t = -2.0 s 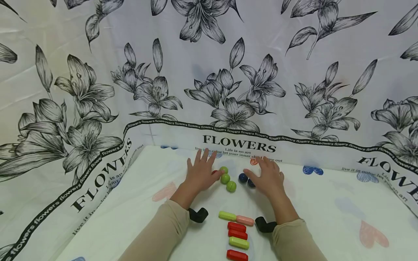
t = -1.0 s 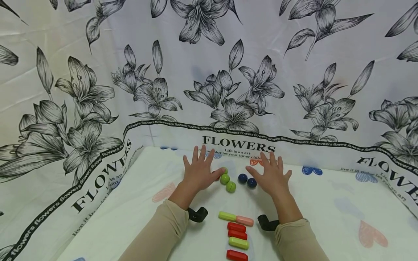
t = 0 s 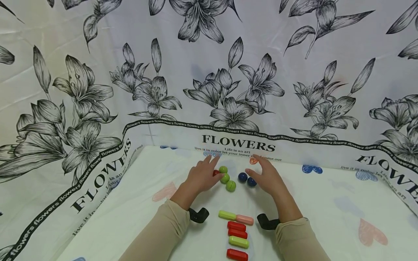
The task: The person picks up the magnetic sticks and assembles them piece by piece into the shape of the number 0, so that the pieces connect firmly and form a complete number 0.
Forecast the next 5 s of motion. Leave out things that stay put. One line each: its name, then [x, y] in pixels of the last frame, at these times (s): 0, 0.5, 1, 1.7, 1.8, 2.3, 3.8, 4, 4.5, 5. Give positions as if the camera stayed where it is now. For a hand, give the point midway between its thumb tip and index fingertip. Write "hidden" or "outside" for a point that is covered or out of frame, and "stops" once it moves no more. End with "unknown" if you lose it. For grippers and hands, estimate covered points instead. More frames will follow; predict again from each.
lime green magnetic stick: [227, 215] [227, 215] [227, 215] [222, 206] [224, 200] [223, 207] [228, 184] [236, 171] [235, 173] [231, 175]
pink magnetic stick: [245, 220] [245, 220] [245, 220] [241, 216] [237, 213] hidden [236, 219] stops
left hand: [217, 166] [217, 172] [215, 176] [216, 169] [216, 169] [218, 170] [219, 171] [220, 171] [222, 171] [222, 174]
right hand: [246, 163] [239, 170] [224, 206] [221, 209] [220, 203] [220, 205] [226, 181] [233, 170] [232, 171] [230, 174]

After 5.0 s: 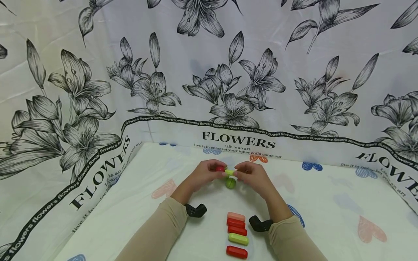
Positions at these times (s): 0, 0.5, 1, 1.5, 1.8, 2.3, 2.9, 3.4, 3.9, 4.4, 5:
red magnetic ball: [220, 169] [214, 164] [212, 164] [213, 164] [213, 164] [211, 162] [215, 171] [216, 188] stops
lime green magnetic stick: [231, 173] [225, 170] [224, 170] [225, 171] [224, 170] [222, 166] [226, 169] [225, 178] [220, 177] stops
green magnetic ball: [231, 183] [231, 183] [231, 183] [230, 182] [230, 182] [236, 170] [237, 167] [233, 168] [225, 165] stops
left hand: [222, 171] [215, 164] [214, 164] [214, 164] [214, 164] [212, 161] [217, 168] [222, 179] [217, 177] stops
right hand: [230, 172] [228, 175] [225, 181] [225, 184] [225, 182] [231, 169] [233, 166] [232, 167] [229, 182] [230, 214] [222, 212]

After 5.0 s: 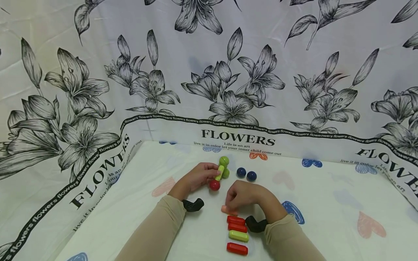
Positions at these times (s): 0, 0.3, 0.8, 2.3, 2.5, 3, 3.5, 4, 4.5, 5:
red magnetic ball: [214, 185] [215, 185] [215, 187] [214, 196] [216, 197] [216, 197] [214, 195] stops
lime green magnetic stick: [219, 173] [220, 173] [220, 175] [216, 183] [217, 184] [217, 184] [216, 182] [215, 182] [213, 184] [212, 183]
green magnetic ball: [224, 161] [224, 161] [224, 163] [218, 169] [218, 170] [218, 171] [216, 168] [215, 168] [213, 171] [212, 169]
pink magnetic stick: [229, 210] [227, 210] [228, 196] [231, 171] [230, 169] [230, 169] [228, 167] [226, 167] [224, 171] [223, 169]
right hand: [222, 211] [222, 213] [223, 198] [227, 172] [228, 170] [229, 168] [241, 164] [235, 170] [233, 172] [231, 172]

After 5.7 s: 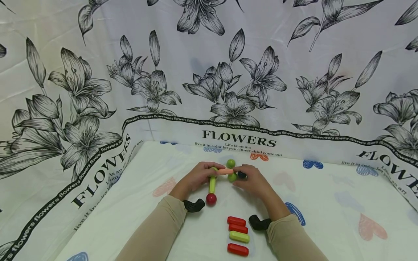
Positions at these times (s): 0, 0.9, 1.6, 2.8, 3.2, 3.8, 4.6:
red magnetic ball: [211, 199] [208, 197] [206, 194] [217, 201] [217, 193] [218, 191] [218, 195]
green magnetic ball: [214, 171] [212, 169] [209, 168] [208, 178] hidden hidden [204, 177]
pink magnetic stick: [225, 171] [224, 171] [221, 170] [219, 170] [213, 164] [211, 163] [214, 165]
green magnetic ball: [233, 177] [237, 169] [234, 171] [228, 165] [220, 157] [218, 156] [221, 159]
red magnetic stick: [236, 221] [236, 221] [236, 221] [236, 221] [236, 221] [236, 222] [229, 186]
left hand: [217, 172] [218, 171] [215, 166] [219, 170] [212, 162] [210, 161] [213, 166]
right hand: [228, 178] [231, 169] [228, 171] [226, 168] [224, 196] [227, 220] [223, 184]

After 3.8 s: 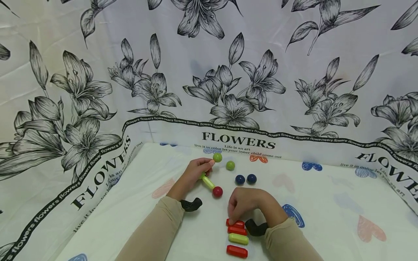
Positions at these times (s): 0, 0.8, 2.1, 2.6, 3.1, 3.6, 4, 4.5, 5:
red magnetic ball: [217, 192] [218, 197] [217, 205] [217, 205] stops
lime green magnetic stick: [208, 183] [209, 187] [208, 194] stops
green magnetic ball: hidden [203, 179] [202, 186] [197, 188] stops
pink magnetic stick: [211, 165] [214, 167] [211, 178] [206, 180] [206, 182] hidden hidden hidden hidden
green magnetic ball: [217, 157] [220, 161] [221, 168] [215, 169] [214, 172] [213, 173] [213, 172] stops
red magnetic stick: [235, 223] [229, 188] [228, 178] [225, 178] [222, 181] [222, 180] [222, 179] stops
blue magnetic ball: [240, 180] [240, 180] [240, 180] [240, 180] [240, 180] [240, 179] [237, 180] [233, 182] [231, 182]
left hand: [210, 163] [213, 167] [217, 168] [214, 169] [212, 171] [214, 175] [213, 174] stops
right hand: [226, 222] [222, 185] [223, 177] [228, 173] [233, 175] [232, 180] [229, 182] [224, 184] [229, 183]

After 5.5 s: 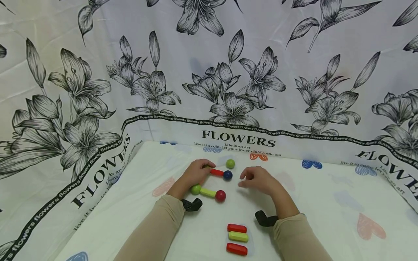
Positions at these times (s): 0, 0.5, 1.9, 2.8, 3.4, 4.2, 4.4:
red magnetic ball: [221, 196] [223, 195] [215, 204] stops
lime green magnetic stick: [208, 193] [210, 193] [201, 202] stops
green magnetic ball: [196, 189] [196, 191] [187, 201] stops
green magnetic ball: [207, 169] [205, 169] [196, 177] stops
red magnetic stick: [217, 173] [215, 173] [207, 179] stops
blue magnetic ball: [227, 175] [225, 173] [219, 181] [222, 184] [221, 182] stops
red magnetic stick: [237, 228] [237, 228] [234, 194] [234, 186] [233, 185] [233, 182] [233, 181]
blue magnetic ball: hidden [252, 176] [252, 176] [252, 176] [250, 176] [245, 182] [245, 181]
left hand: [209, 168] [209, 170] [203, 181] stops
right hand: [236, 184] [226, 214] [227, 195] [226, 188] [236, 176] [234, 184] [234, 183]

